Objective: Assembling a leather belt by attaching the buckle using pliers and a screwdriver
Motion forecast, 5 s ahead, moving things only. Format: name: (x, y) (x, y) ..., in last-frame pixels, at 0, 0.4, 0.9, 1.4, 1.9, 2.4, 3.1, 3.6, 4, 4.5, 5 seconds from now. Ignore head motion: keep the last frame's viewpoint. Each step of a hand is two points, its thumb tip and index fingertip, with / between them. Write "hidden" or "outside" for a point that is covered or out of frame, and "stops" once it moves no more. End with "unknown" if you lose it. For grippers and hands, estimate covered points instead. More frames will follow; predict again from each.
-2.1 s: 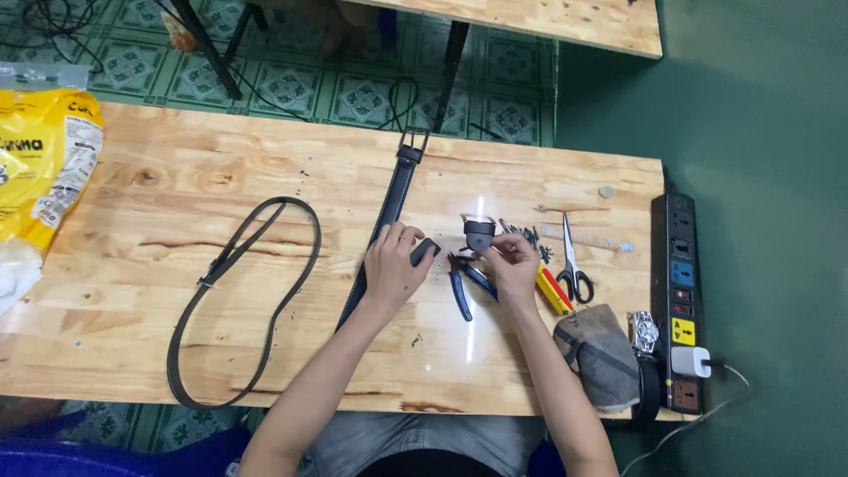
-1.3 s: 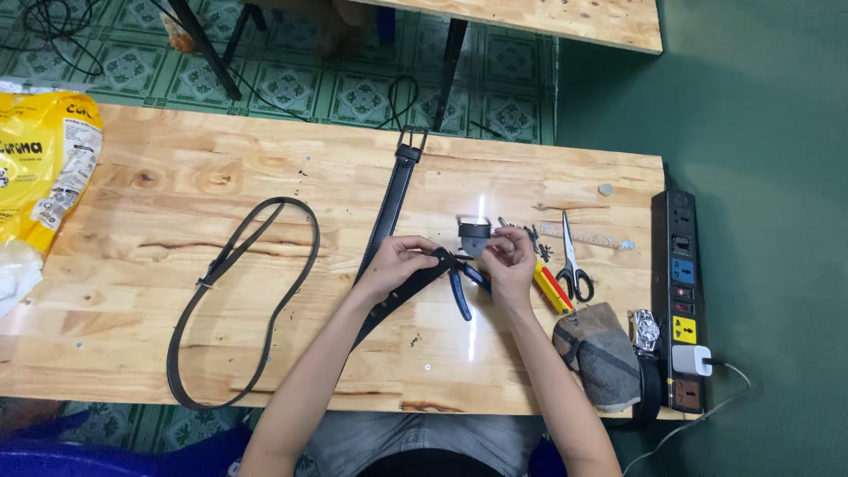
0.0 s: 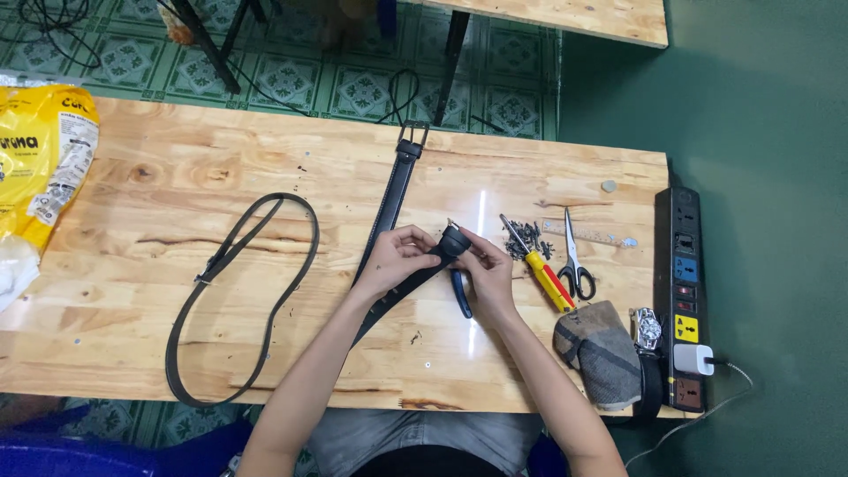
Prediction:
black leather belt with punched holes: (396, 294) (393, 295) (391, 299) (391, 298) (390, 350) (363, 371) (395, 338) (401, 319) stops
metal belt buckle with black leather tab: (454, 237) (452, 240) (449, 237) (443, 240) (446, 250) (476, 208) (486, 216) (478, 218) (477, 219) (471, 225) (468, 226)
left hand: (441, 263)/(435, 242) (439, 259)/(435, 241) (438, 254)/(432, 240) (439, 254)/(436, 241) (445, 263)/(438, 264) (470, 247)/(465, 239) (465, 242)/(468, 234) (460, 236)/(466, 234) stops
right hand: (455, 250)/(463, 228) (454, 254)/(460, 230) (453, 256)/(458, 229) (452, 257)/(453, 234) (452, 262)/(456, 236) (485, 228)/(492, 202) (479, 239)/(491, 213) (468, 245)/(481, 218) (466, 247)/(477, 219) (476, 239)/(481, 217) (477, 235)/(480, 219)

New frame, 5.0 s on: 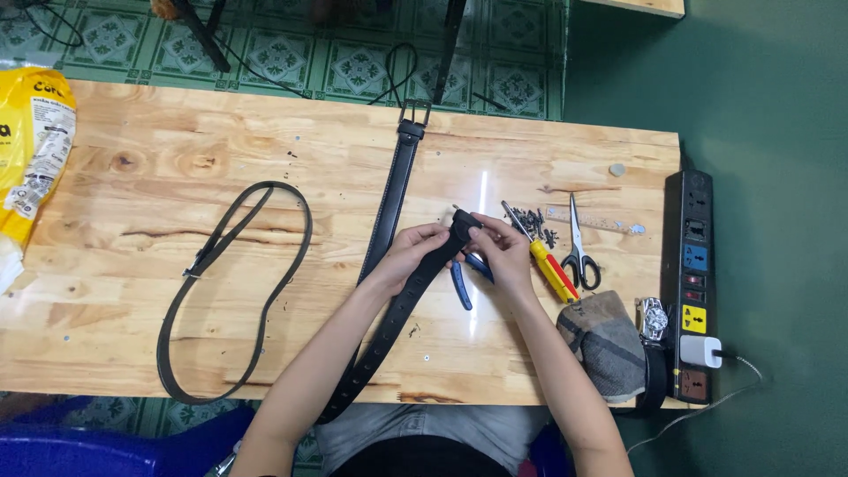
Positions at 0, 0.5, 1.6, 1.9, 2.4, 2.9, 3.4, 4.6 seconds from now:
metal belt buckle with black leather tab: (462, 221) (470, 214) (466, 219) (463, 221) (463, 223) (445, 207) stops
left hand: (451, 235)/(458, 235) (449, 235)/(457, 234) (457, 244)/(456, 237) (452, 244)/(454, 239) (454, 245)/(455, 239) (435, 234)/(436, 230) stops
right hand: (472, 230)/(475, 213) (462, 242)/(475, 215) (458, 245)/(463, 222) (460, 249)/(460, 227) (456, 249)/(461, 229) (493, 245)/(495, 224) (565, 281)/(568, 269) (549, 280)/(539, 275)

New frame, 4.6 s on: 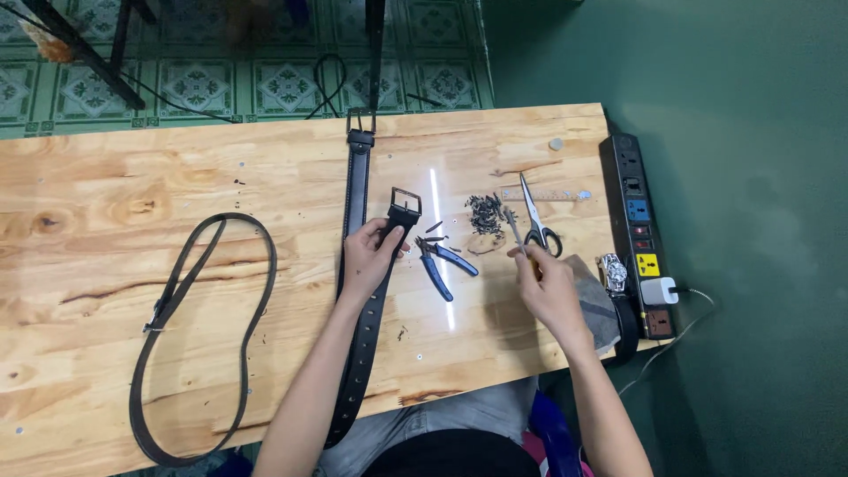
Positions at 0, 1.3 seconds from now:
yellow and red screwdriver: (521, 244) (473, 242)
right hand: (520, 258)/(509, 256) (487, 262)/(468, 238)

